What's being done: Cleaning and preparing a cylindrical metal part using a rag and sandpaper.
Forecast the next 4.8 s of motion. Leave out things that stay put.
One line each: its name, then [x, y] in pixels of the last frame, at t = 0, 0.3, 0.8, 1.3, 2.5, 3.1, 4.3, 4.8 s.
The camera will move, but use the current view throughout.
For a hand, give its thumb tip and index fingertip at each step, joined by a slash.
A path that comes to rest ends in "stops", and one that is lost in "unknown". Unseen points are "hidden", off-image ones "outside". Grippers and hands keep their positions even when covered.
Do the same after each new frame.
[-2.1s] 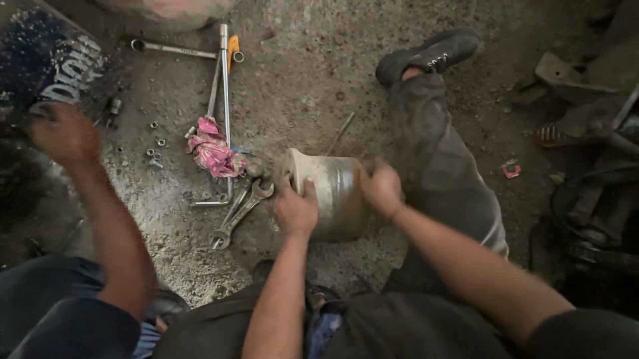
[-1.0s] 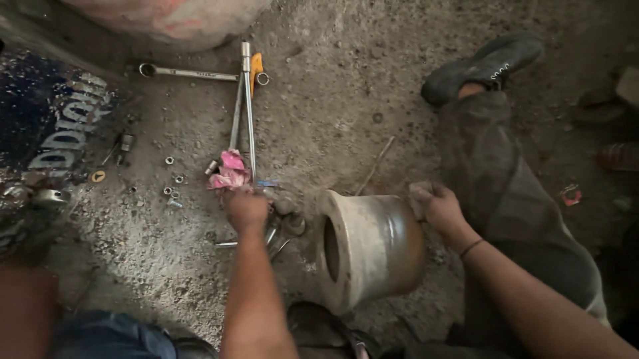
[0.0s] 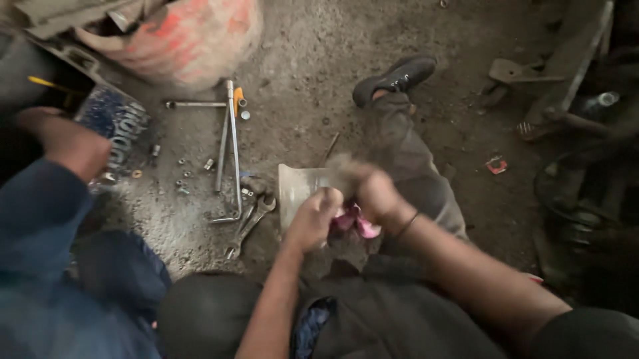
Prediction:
pink rag: [355, 220] [368, 231] [358, 213] [317, 158] [318, 200] [307, 213] hidden hidden
piece of sandpaper: [341, 172] [327, 196] [279, 193] [272, 197] [311, 194] [340, 207] [340, 213] [348, 198]
left hand: [337, 198]/[340, 197] [327, 196]/[338, 190] [282, 190]/[286, 197] [275, 190]/[272, 203] [314, 189]/[323, 196] [324, 212]/[313, 219] [294, 202]/[271, 212] [295, 195]/[274, 210]
right hand: [347, 159]/[334, 161] [361, 174]/[336, 172] [348, 206]/[347, 200] [328, 177]/[334, 177] [327, 193]/[311, 193] [339, 206]/[340, 213] [336, 212]/[334, 209] [338, 197]/[351, 198]

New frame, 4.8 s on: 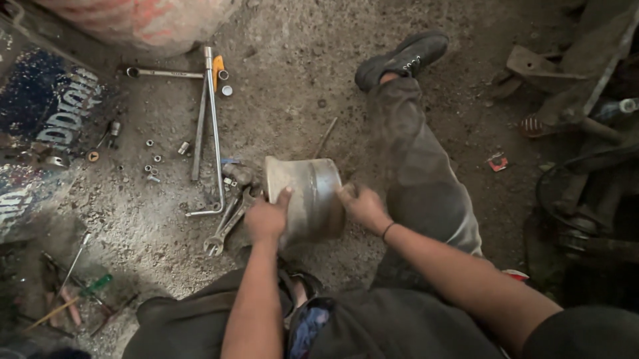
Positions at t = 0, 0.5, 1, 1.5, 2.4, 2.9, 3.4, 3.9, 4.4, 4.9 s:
piece of sandpaper: [348, 190] [352, 198] [345, 181] [349, 203] [347, 187] [349, 188] [343, 177] [348, 202] [348, 188] [344, 184]
left hand: [290, 190]/[266, 204] [292, 185]/[268, 200] [288, 187]/[267, 202] [282, 190]/[258, 180] [279, 188]/[260, 185] [280, 190]/[261, 187] [280, 191]/[262, 193] stops
right hand: [337, 191]/[351, 189] [339, 191]/[353, 194] [336, 182]/[345, 183] [336, 199]/[354, 200] [338, 199]/[340, 189] [335, 186]/[351, 197] [334, 180]/[350, 188] [345, 201]/[345, 190] [351, 205]/[338, 184] [337, 189]/[342, 194]

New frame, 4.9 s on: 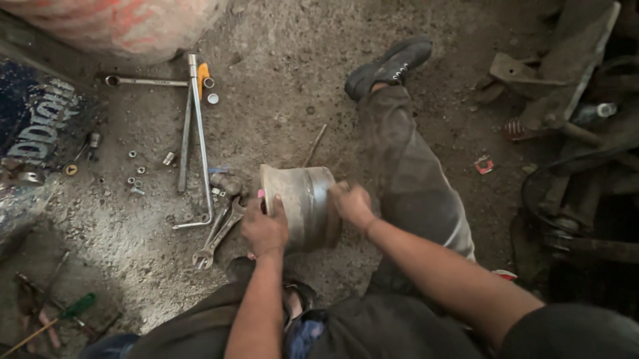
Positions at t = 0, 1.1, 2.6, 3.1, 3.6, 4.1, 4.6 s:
piece of sandpaper: [341, 187] [339, 183] [335, 177] [340, 188] [340, 192] [335, 174] [340, 183]
right hand: [335, 192]/[340, 198] [339, 194]/[336, 190] [327, 181]/[338, 190] [329, 190]/[345, 197] [343, 205]/[339, 200] [326, 176]/[340, 184] [328, 183]/[347, 186]

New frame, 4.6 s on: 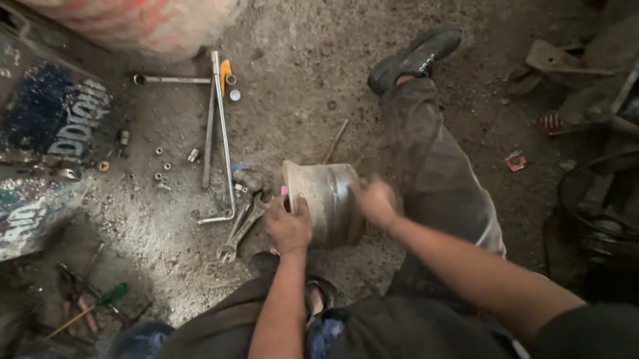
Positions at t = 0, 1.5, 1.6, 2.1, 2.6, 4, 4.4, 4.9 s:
pink rag: [284, 190] [298, 210] [302, 212] [307, 194] [342, 251] [280, 187] stops
piece of sandpaper: [361, 184] [382, 158] [382, 161] [392, 160] [386, 163] [343, 192] [328, 177] [331, 189]
left hand: [300, 198]/[279, 197] [371, 206]/[357, 183] [373, 226]/[368, 188] [368, 187]/[366, 180] [357, 224]/[364, 224] [294, 189]/[281, 193] [297, 190]/[281, 189] [295, 190]/[279, 189]
right hand: [349, 185]/[368, 188] [382, 139]/[382, 148] [380, 144]/[380, 151] [391, 141]/[390, 151] [384, 144]/[385, 152] [338, 215]/[327, 195] [326, 186]/[320, 175] [327, 210]/[318, 192]

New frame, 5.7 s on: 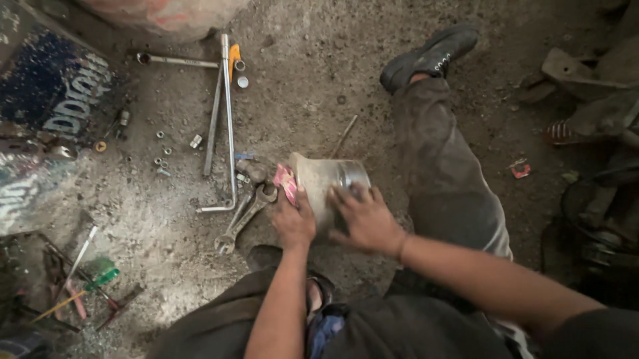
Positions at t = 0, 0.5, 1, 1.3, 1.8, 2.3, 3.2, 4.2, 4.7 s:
pink rag: [286, 183] [286, 182] [288, 182] [288, 183] [289, 182] [285, 209] [289, 192] [289, 200] [288, 200]
piece of sandpaper: [342, 196] [340, 175] [335, 171] [330, 168] [329, 192] [329, 182] [315, 180] [312, 169] [311, 164]
left hand: [302, 188]/[284, 182] [302, 190]/[285, 184] [298, 190]/[288, 188] [299, 192]/[287, 190] [294, 192]/[288, 185] [292, 202]/[297, 200] [295, 205]/[294, 215] [293, 206]/[293, 208] [293, 207]/[294, 215]
right hand: [330, 236]/[331, 192] [320, 201]/[335, 166] [313, 210]/[321, 169] [314, 199]/[315, 163] [333, 226]/[318, 189] [329, 187]/[322, 174] [315, 192]/[306, 177] [315, 219]/[301, 194] [307, 166]/[304, 162]

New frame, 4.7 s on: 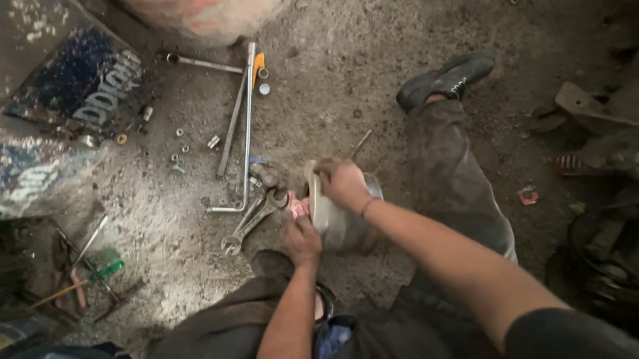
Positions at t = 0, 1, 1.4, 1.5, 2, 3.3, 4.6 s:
piece of sandpaper: [324, 174] [346, 197] [359, 191] [357, 186] [344, 192] [354, 203] [354, 199]
right hand: [321, 175]/[318, 170] [341, 213]/[335, 200] [348, 212]/[350, 181] [342, 206]/[352, 174] [329, 223]/[337, 181] [347, 253]/[333, 201] [350, 246]/[342, 194]

